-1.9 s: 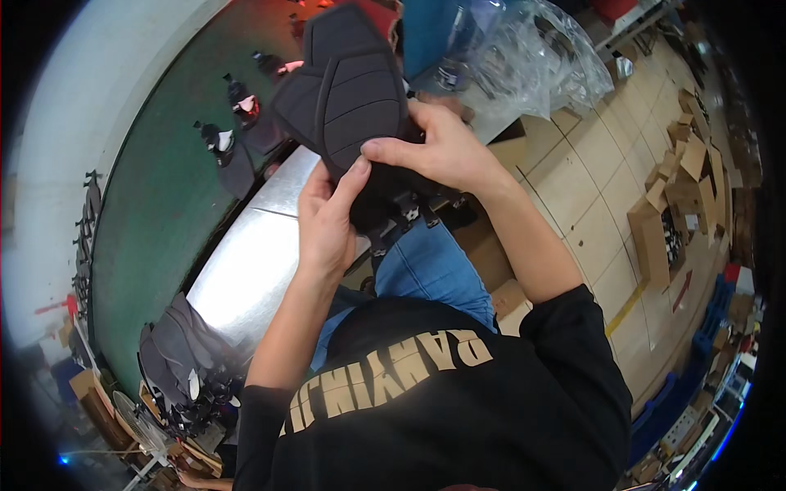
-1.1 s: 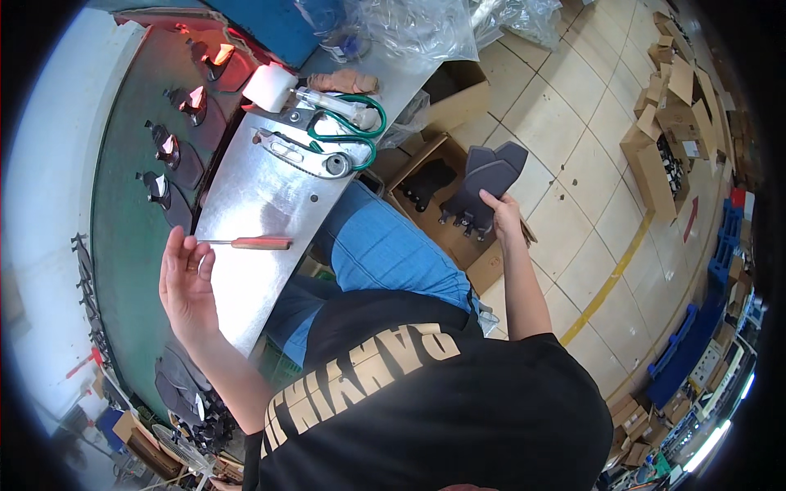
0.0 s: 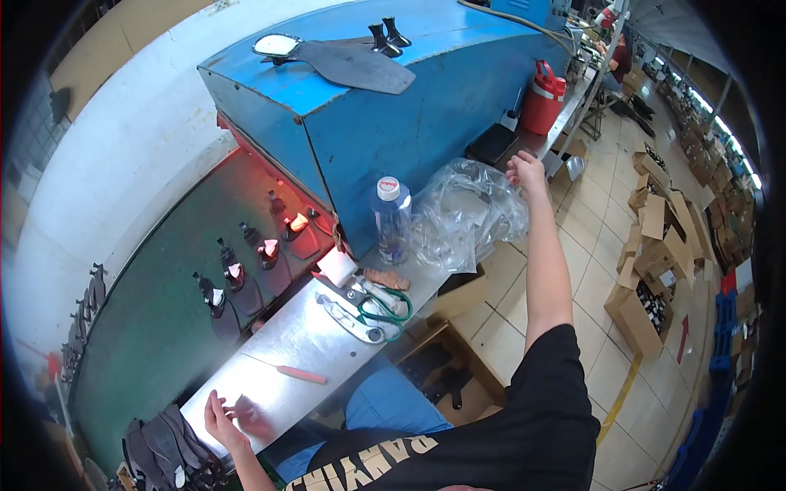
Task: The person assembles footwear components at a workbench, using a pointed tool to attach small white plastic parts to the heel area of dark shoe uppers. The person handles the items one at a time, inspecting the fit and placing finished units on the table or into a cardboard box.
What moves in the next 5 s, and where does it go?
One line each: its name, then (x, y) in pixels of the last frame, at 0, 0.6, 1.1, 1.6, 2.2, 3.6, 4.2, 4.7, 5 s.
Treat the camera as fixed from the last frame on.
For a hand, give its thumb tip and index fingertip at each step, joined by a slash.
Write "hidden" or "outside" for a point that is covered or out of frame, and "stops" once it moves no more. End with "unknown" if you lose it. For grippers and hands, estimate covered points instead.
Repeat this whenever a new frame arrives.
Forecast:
black shoe sole: (222, 315) (222, 315) (222, 315) (222, 315) (210, 308) (281, 426) (281, 438) stops
black heel with white patch: (214, 298) (214, 298) (214, 298) (214, 298) (212, 311) (240, 444) stops
left hand: (214, 397)/(214, 391) (224, 401)/(226, 396) (205, 371)/(205, 365) (206, 306)/(196, 302) (215, 319)/(207, 314) (258, 436)/(250, 419) (263, 444)/(254, 426) (267, 447)/(255, 428) (270, 450)/(255, 430)
right hand: (513, 157)/(519, 149) (505, 158)/(504, 149) (520, 150)/(517, 149) (469, 306)/(466, 297) (379, 394)/(378, 372) (295, 444)/(285, 421) (301, 449)/(282, 426) (295, 446)/(274, 427) (290, 447)/(268, 428)

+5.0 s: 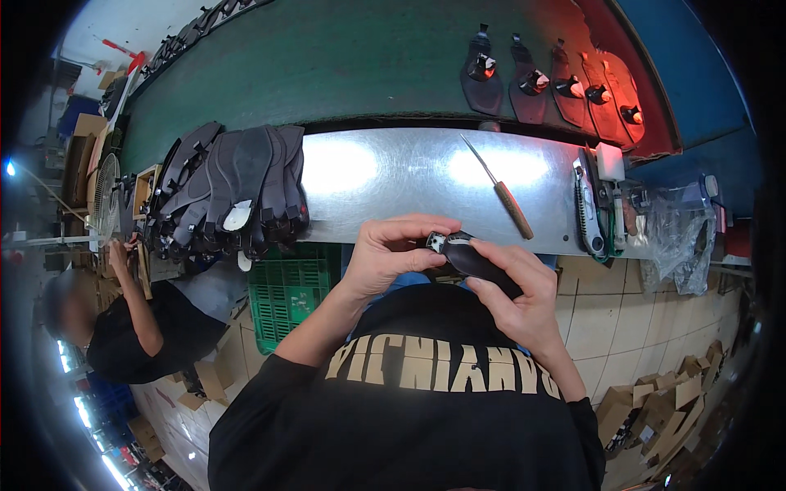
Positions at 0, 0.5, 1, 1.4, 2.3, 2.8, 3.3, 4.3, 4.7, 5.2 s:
pointed tool with wooden handle: (500, 188) (500, 188) (500, 188) (500, 188) (500, 188) (500, 188) (500, 188) (500, 188) (490, 181) (500, 169)
black shoe sole: (494, 270) (504, 274) (506, 271) (510, 270) (503, 263) (496, 266) (494, 258) (493, 270) (457, 245) (462, 167)
black heel with white patch: (447, 247) (443, 253) (444, 251) (451, 257) (453, 244) (449, 246) (445, 241) (431, 261) (397, 248) (404, 226)
left hand: (436, 265)/(445, 232) (420, 265)/(439, 243) (419, 259)/(437, 234) (420, 262)/(445, 244) (433, 249)/(455, 222) (433, 249)/(454, 225) (429, 235)/(448, 211) (445, 254)/(445, 257) (398, 226)/(404, 225) (356, 198)/(370, 196)
right hand: (475, 282)/(480, 245) (473, 289)/(475, 246) (471, 279)/(471, 247) (469, 279)/(468, 246) (470, 268)/(467, 260) (459, 283)/(461, 263) (462, 275)/(466, 261) (461, 268)/(468, 262) (492, 220)/(493, 206) (511, 186)/(515, 170)

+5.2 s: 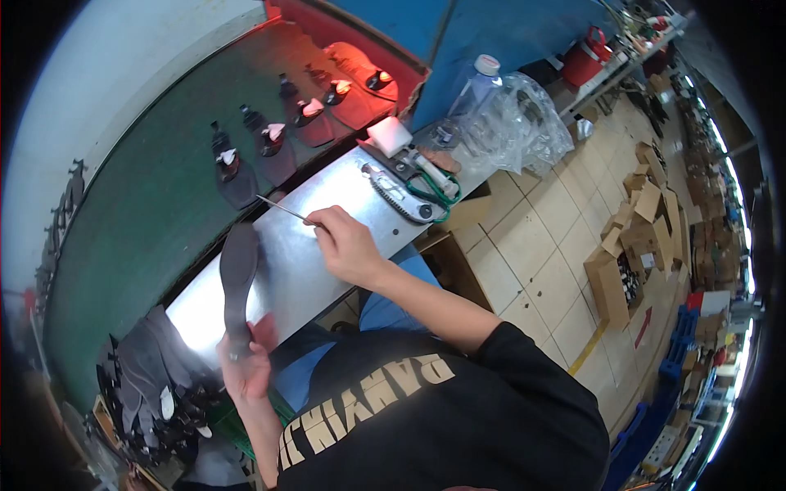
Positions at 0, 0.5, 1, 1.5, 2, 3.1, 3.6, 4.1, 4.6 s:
pointed tool with wooden handle: (309, 222) (320, 310) (331, 295) (329, 306) (321, 325) (319, 361) (383, 211) (332, 249) (322, 258)
black shoe sole: (238, 280) (298, 235) (303, 253) (321, 260) (323, 260) (227, 261) (344, 203) (355, 205) (355, 205)
black heel with white patch: (237, 350) (295, 313) (287, 317) (282, 320) (276, 325) (296, 311) (378, 281) (396, 254) (396, 254)
black heel with white patch: (227, 161) (227, 161) (227, 161) (227, 161) (227, 161) (227, 161) (227, 161) (234, 171) (214, 181)
left hand: (225, 334)/(234, 324) (263, 289)/(280, 288) (242, 300)/(269, 299) (215, 317)/(269, 315) (202, 323)/(261, 319) (231, 291)/(261, 305) (291, 233)/(291, 227) (238, 177)/(223, 174) (215, 188)/(209, 179)
right hand: (314, 237)/(307, 224) (319, 319)/(298, 283) (318, 311)/(298, 295) (313, 320)/(292, 314) (317, 339)/(307, 337) (319, 359)/(314, 359) (345, 232)/(338, 212) (328, 257)/(313, 240) (320, 264)/(304, 236)

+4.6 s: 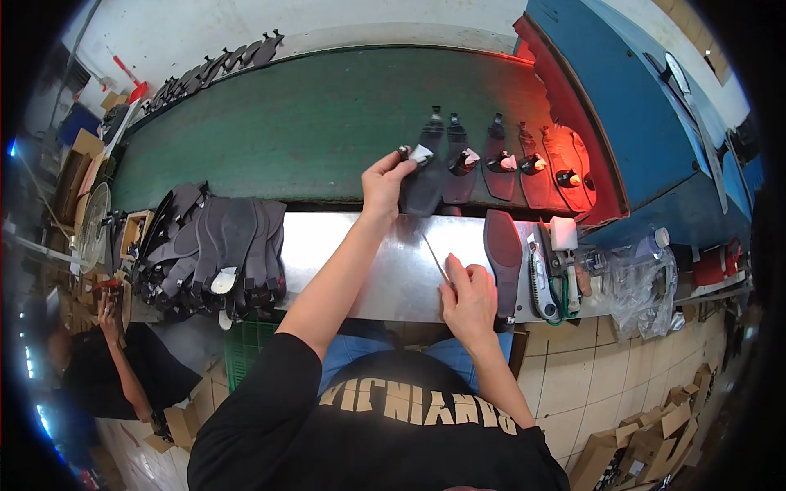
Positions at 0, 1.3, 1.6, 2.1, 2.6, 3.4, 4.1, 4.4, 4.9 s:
pointed tool with wooden handle: (447, 281) (414, 324) (413, 327) (416, 331) (420, 332) (419, 343) (427, 330) (429, 330) (413, 328)
black shoe sole: (425, 176) (407, 254) stops
black heel with white patch: (415, 157) (413, 281) (413, 291) (415, 289) (416, 296) (415, 312) (422, 311) (401, 281) (407, 284)
left hand: (413, 163)/(410, 151) (386, 281)/(414, 268) (390, 294)/(413, 268) (392, 290)/(413, 271) (393, 308)/(409, 270) (391, 334)/(410, 285) (401, 333)/(411, 288) (369, 282)/(403, 280) (380, 290)/(408, 286)
right hand: (449, 286)/(456, 258) (412, 320)/(419, 279) (414, 325)/(411, 290) (415, 325)/(414, 290) (419, 326)/(411, 299) (417, 339)/(404, 315) (428, 326)/(412, 319) (431, 323)/(421, 295) (418, 325)/(421, 286)

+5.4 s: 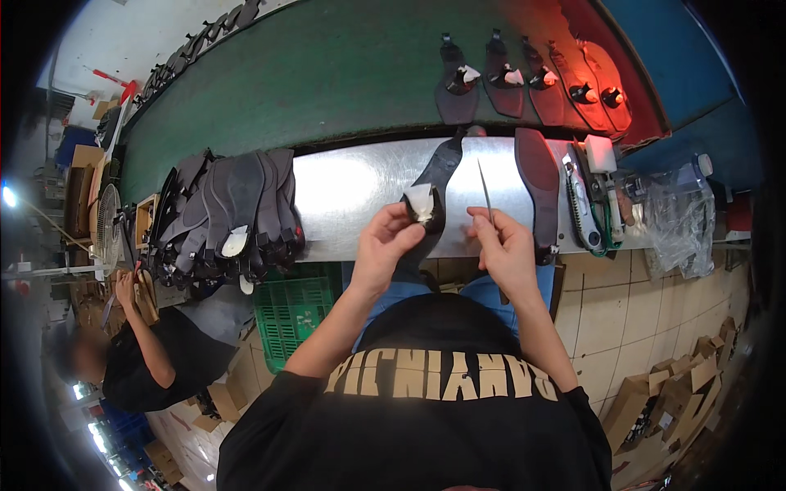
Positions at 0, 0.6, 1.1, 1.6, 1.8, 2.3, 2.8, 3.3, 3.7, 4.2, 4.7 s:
pointed tool with wooden handle: (493, 221) (454, 226) (487, 214) (538, 195) (753, 219) hidden (735, 169) (501, 182) (491, 190) (492, 197) (493, 206)
black shoe sole: (434, 182) (433, 183) (430, 166) (495, 118) hidden hidden hidden hidden hidden hidden hidden
black heel with white patch: (422, 206) (423, 198) (441, 185) (532, 157) hidden hidden hidden hidden hidden hidden hidden
black shoe sole: (457, 95) (457, 95) (457, 95) (457, 95) (457, 95) (457, 95) (457, 95) (438, 151) (426, 213) (484, 229) (510, 235)
black heel with white patch: (462, 79) (462, 79) (462, 79) (462, 79) (462, 79) (462, 79) (465, 72) (429, 112) (413, 184) (429, 219) (421, 219)
left hand: (417, 227)/(417, 211) (423, 224)/(416, 198) (445, 214)/(443, 197) (524, 214)/(477, 127) (478, 187)/(450, 123) (410, 151)/(401, 134) (464, 87)/(455, 67) (422, 119)/(424, 110) (404, 191)/(420, 173) (428, 214)/(443, 206) (413, 223)/(423, 202)
right hand: (479, 219)/(469, 212) (439, 220)/(435, 205) (441, 228)/(470, 176) (532, 193)/(555, 173) unknown

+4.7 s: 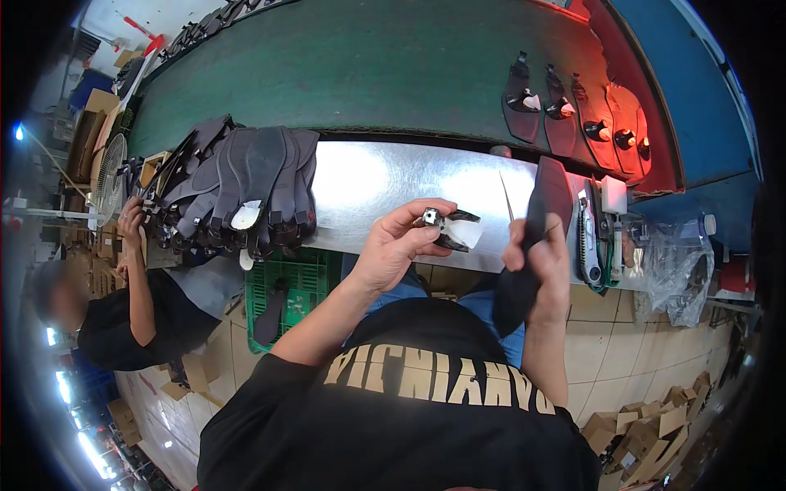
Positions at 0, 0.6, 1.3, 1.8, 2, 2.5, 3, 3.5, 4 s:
black shoe sole: (524, 258) (480, 270) (477, 271) (475, 269) (476, 268) (477, 272) (481, 273) (503, 284) (513, 287)
black heel with white patch: (452, 228) (442, 249) (442, 249) (440, 249) (439, 247) (442, 250) (445, 249) (466, 258) (471, 262)
left hand: (434, 230)/(446, 211) (430, 253)/(437, 226) (431, 259)/(439, 232) (425, 257)/(435, 233) (423, 255)/(432, 230) (430, 260)/(441, 236) (430, 262)/(440, 236) (430, 272)/(445, 246) (419, 273)/(443, 253)
right hand: (530, 251)/(534, 229) (476, 292)/(484, 253) (475, 292)/(480, 256) (474, 290)/(478, 254) (476, 291)/(479, 255) (476, 291)/(480, 256) (479, 290)/(479, 255) (475, 294)/(476, 259) (470, 296)/(472, 263)

